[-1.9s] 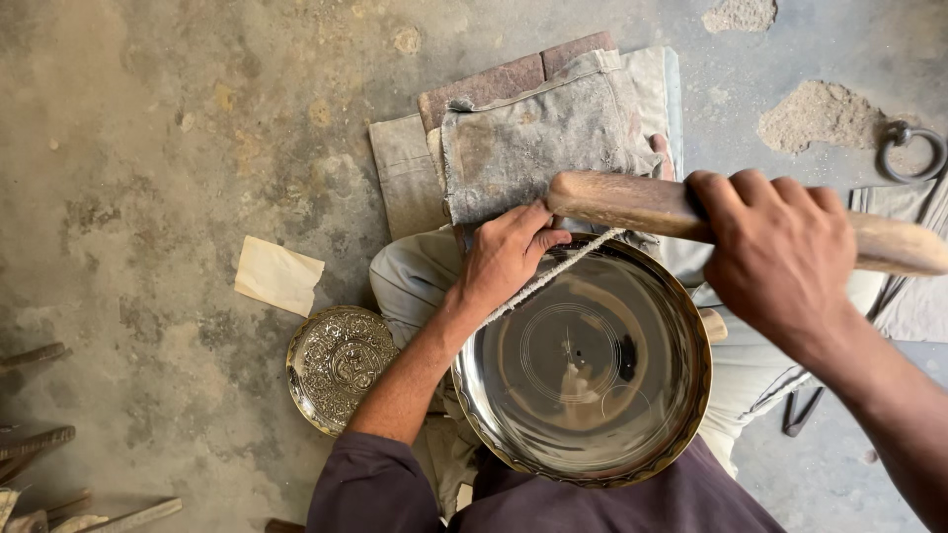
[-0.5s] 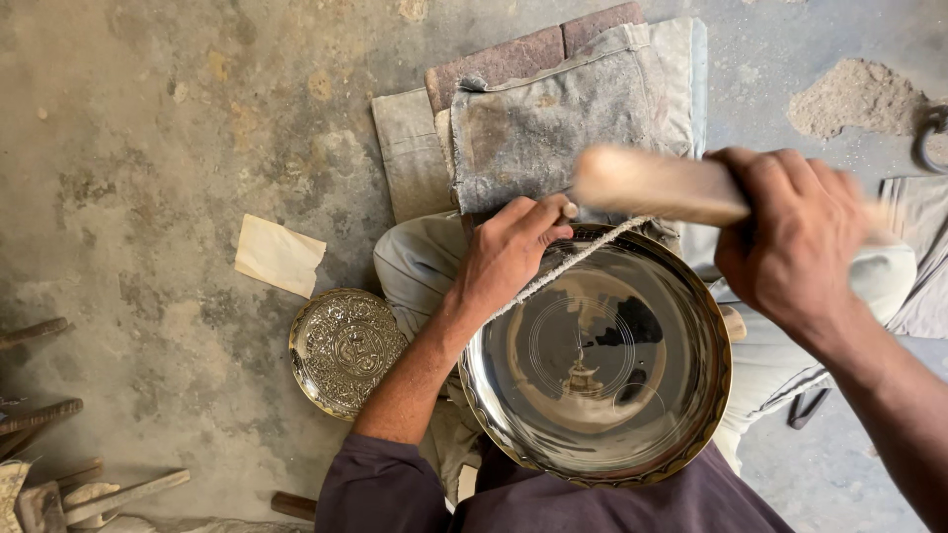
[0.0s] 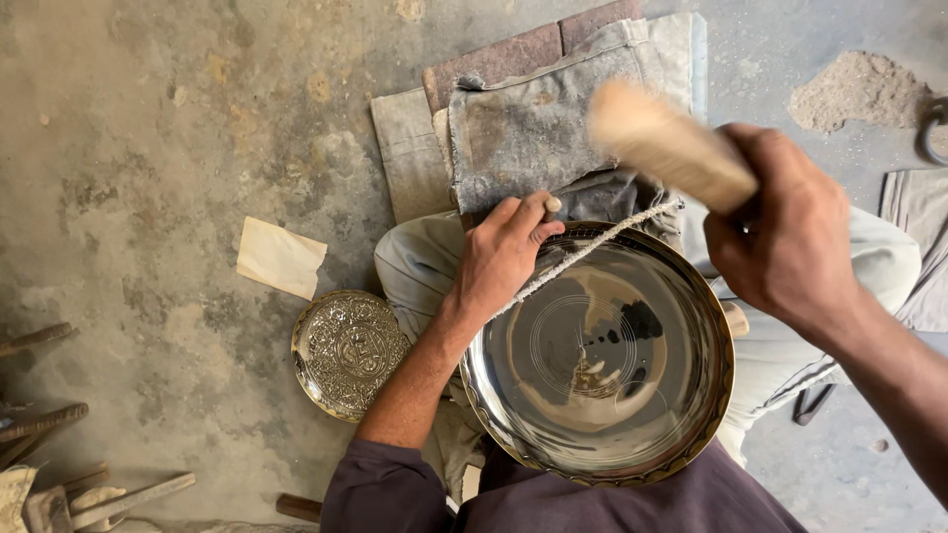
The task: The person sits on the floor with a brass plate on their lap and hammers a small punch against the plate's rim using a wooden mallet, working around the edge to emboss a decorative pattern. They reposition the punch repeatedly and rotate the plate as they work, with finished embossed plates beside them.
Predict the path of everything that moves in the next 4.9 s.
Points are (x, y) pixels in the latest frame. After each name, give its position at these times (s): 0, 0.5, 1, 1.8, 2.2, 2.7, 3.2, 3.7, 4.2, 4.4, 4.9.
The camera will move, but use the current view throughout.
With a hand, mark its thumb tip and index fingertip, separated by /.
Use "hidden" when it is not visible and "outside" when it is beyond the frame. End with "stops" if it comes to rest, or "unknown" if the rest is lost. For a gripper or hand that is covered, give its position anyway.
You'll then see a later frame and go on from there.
shiny brass-rimmed plate: (595, 354) (595, 354) (595, 354) (595, 354) (595, 354) (595, 354) (595, 354) (595, 354) (594, 375) (597, 368) (598, 376)
thick wooden mallet: (711, 170) (701, 176) (725, 188) (686, 175) (695, 165) (671, 167) (665, 171) (773, 224) (726, 162) (702, 188) (702, 188)
small metal punch: (550, 209) (537, 214) (550, 216) (531, 218) (525, 216) (514, 223) (516, 224) (470, 285) (442, 345) (445, 352) (385, 255)
white rope: (575, 258) (575, 258) (575, 258) (575, 258) (575, 258) (575, 258) (575, 258) (575, 258) (552, 289) (559, 312) (547, 239)
left hand: (560, 226)/(548, 195) (553, 231)/(540, 207) (554, 236)/(547, 209) (542, 237)/(532, 211) (538, 237)/(523, 207) (528, 239)/(512, 217) (528, 245)/(515, 217) (493, 272)/(480, 268) (451, 348)/(457, 347) (458, 356)/(456, 358) (396, 242)/(387, 236)
right hand: (724, 203)/(722, 146) (727, 192)/(699, 154) (713, 181)/(705, 145) (687, 193)/(681, 153) (684, 200)/(680, 146) (669, 197)/(650, 160) (684, 193)/(659, 154) (769, 255)/(764, 203) (679, 221)/(662, 217) (675, 246)/(673, 224) (704, 321)/(697, 277)

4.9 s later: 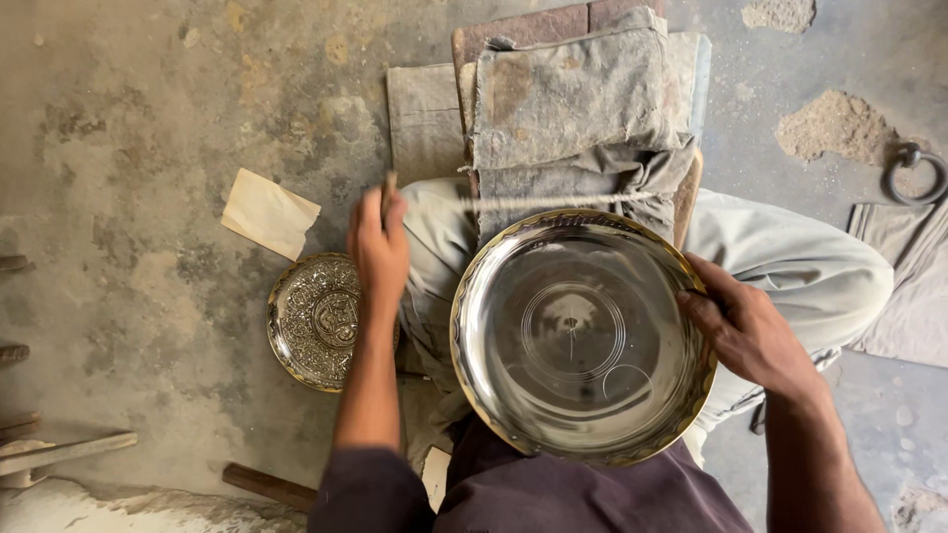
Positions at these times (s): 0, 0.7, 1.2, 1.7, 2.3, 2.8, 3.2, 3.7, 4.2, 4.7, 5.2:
shiny brass-rimmed plate: (582, 335) (807, 523) (598, 487) (570, 494) (576, 503) (599, 512) (603, 391) (592, 361) (583, 358) (594, 351) (851, 343)
small metal punch: (388, 195) hidden hidden (562, 382) (576, 370) (508, 327) (436, 253) (471, 220) (488, 222) (496, 205) (542, 243)
white rope: (548, 201) (567, 191) stops
long flat wooden stick: hidden (606, 323) (593, 259) (685, 231) stops
left hand: (401, 182)/(392, 177) (548, 351)/(535, 324) (534, 321)/(519, 267) (556, 389)/(564, 363) (560, 372)/(574, 358) (527, 342)/(531, 324) (453, 258)/(447, 244) (482, 231)/(471, 219) (496, 227)/(484, 224) (496, 210)/(487, 205) (541, 245)/(546, 215)
right hand: (685, 298)/(681, 260) (869, 485)/(868, 430) (709, 464)/(698, 425) (684, 455)/(674, 420) (668, 456)/(666, 415) (718, 476)/(712, 428) (733, 365)/(721, 328) (711, 297)/(701, 266) (699, 269)/(682, 260) (722, 309)/(683, 241) (819, 325)/(817, 245)

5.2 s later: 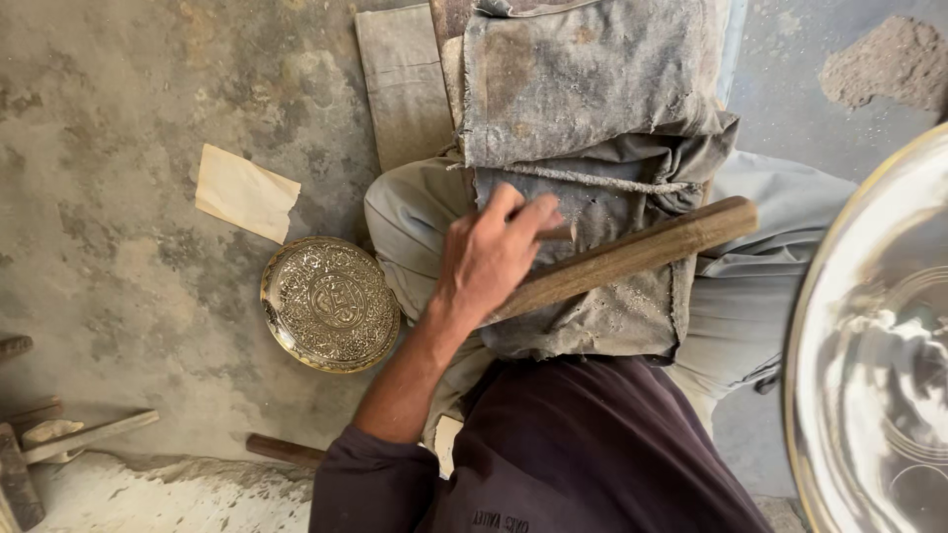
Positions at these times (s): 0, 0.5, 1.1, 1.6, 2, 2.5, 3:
shiny brass-rimmed plate: (896, 363) (846, 365) (841, 267) (610, 251) (581, 270) (562, 278) (582, 220)
small metal punch: (551, 232) (567, 240) (571, 327) (415, 297) hidden hidden hidden
white rope: (585, 178) (585, 178) (585, 178) (591, 189) (598, 203) (612, 230) (517, 145)
long flat wooden stick: (610, 262) (596, 212) (599, 324) (473, 343) stops
left hand: (550, 233)/(555, 203) (559, 235)/(561, 193) (552, 323)/(570, 291) (417, 297)/(415, 287) (475, 150)/(456, 97) (521, 264)/(524, 245) (341, 207)/(336, 188)
right hand: (862, 340)/(868, 239) (860, 362)/(885, 275) (919, 380)/outside (722, 284)/(739, 231) (695, 268)/(720, 225) (700, 229)/(702, 215) (724, 215)/(720, 202)

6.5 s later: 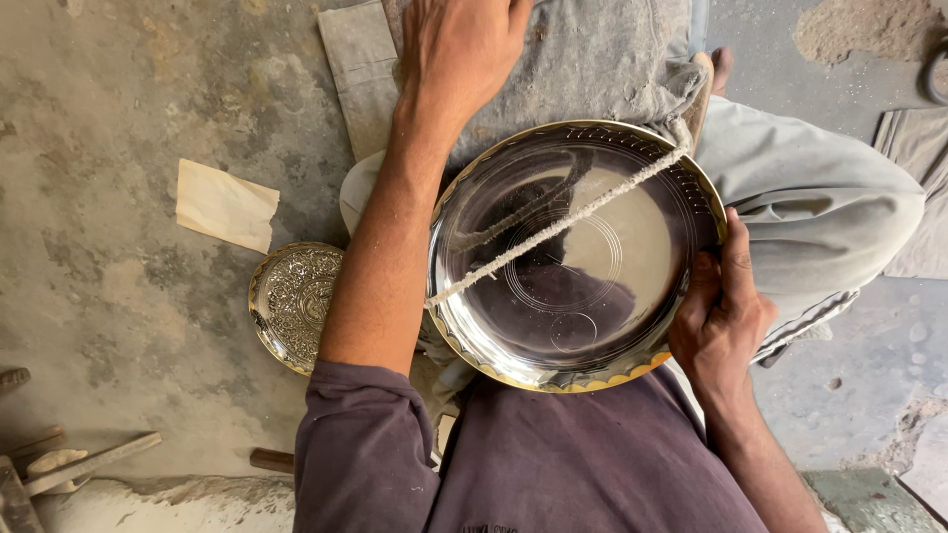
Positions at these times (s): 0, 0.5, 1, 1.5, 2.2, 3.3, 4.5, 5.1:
thick wooden mallet: (696, 101) (696, 101) (700, 114) (788, 169) (807, 152) (806, 132) (793, 147) (741, 122)
small metal punch: hidden (531, 13) (485, 139) (524, 99) hidden hidden (530, 120) (513, 127)
frayed grey cloth: hidden (586, 72) (560, 37) stops
right hand: (709, 259)/(734, 211) (707, 261)/(727, 217) (674, 204)/(676, 174) (730, 197)/(772, 163) (870, 168)/(894, 118) (853, 182)/(860, 113) (807, 134)/(825, 76) (787, 151)/(773, 85)

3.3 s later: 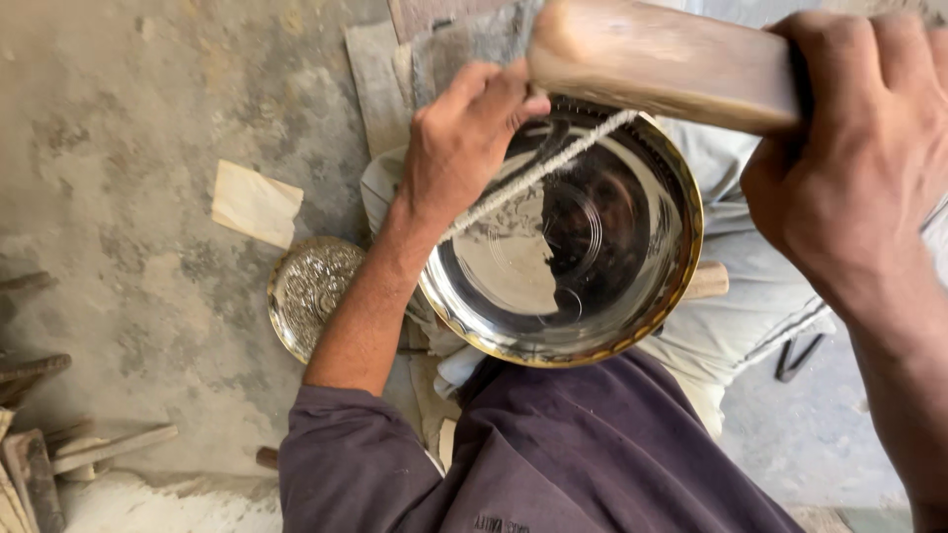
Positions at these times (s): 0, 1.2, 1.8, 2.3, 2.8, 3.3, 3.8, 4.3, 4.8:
thick wooden mallet: (748, 81) (729, 90) (684, 73) (685, 67) (718, 108) (709, 102) (727, 179) (655, 293) (582, 359)
small metal punch: hidden (509, 97) (491, 100) (496, 105) hidden hidden hidden (393, 266) (405, 277)
white rope: (539, 172) (539, 172) (539, 172) (539, 172) (539, 172) (539, 172) (539, 172) (519, 175) (542, 235)
left hand: (545, 109)/(536, 72) (520, 114)/(510, 79) (509, 117)/(499, 84) (504, 119)/(500, 91) (500, 117)/(488, 91) (494, 126)/(481, 96) (457, 134)/(446, 125) (418, 279)/(413, 254) (431, 288)/(423, 277)
right hand: (808, 137)/(799, 62) (750, 84)/(755, 24) (739, 107)/(714, 41) (739, 96)/(723, 30) (725, 116)/(709, 51) (726, 96)/(700, 38) (728, 189)/(722, 135) (634, 344)/(677, 270) (570, 366)/(612, 334)

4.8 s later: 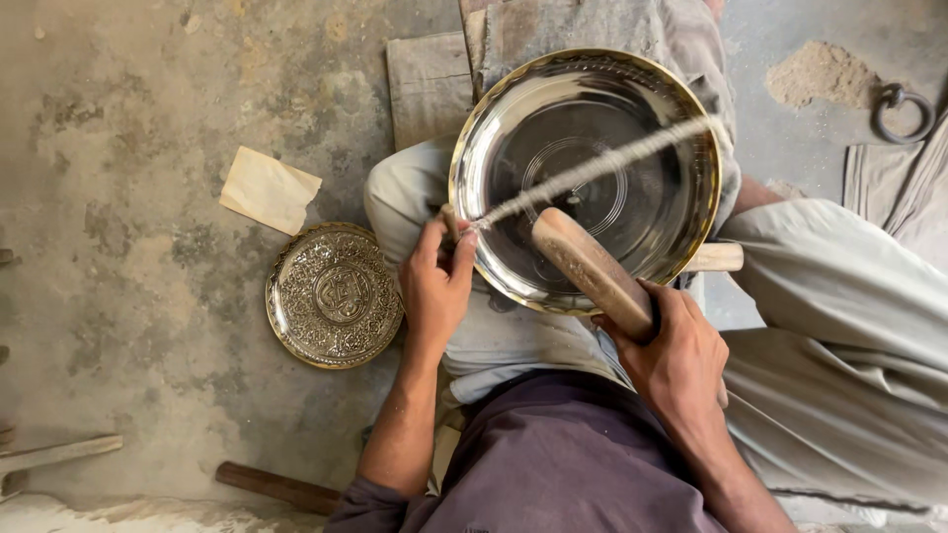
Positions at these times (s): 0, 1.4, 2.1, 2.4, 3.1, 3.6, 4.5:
thick wooden mallet: (622, 299) (829, 161) (784, 91) (742, 101) (755, 72) (818, 45) (738, 185)
small metal punch: (449, 224) (476, 57) (610, 69) (601, 67) (577, 62) (578, 64) (425, 189)
left hand: (473, 234)/(464, 226) (514, 75)/(496, 43) (582, 70)/(608, 40) (582, 74)/(591, 37) (568, 74)/(576, 39) (564, 74)/(574, 43) (429, 189)/(436, 195)
right hand: (602, 319)/(643, 286) (758, 222)/(805, 189) (772, 130)/(812, 75) (792, 129)/(781, 83) (770, 115)/(773, 65) (767, 79)/(782, 31) (697, 230)/(729, 189)

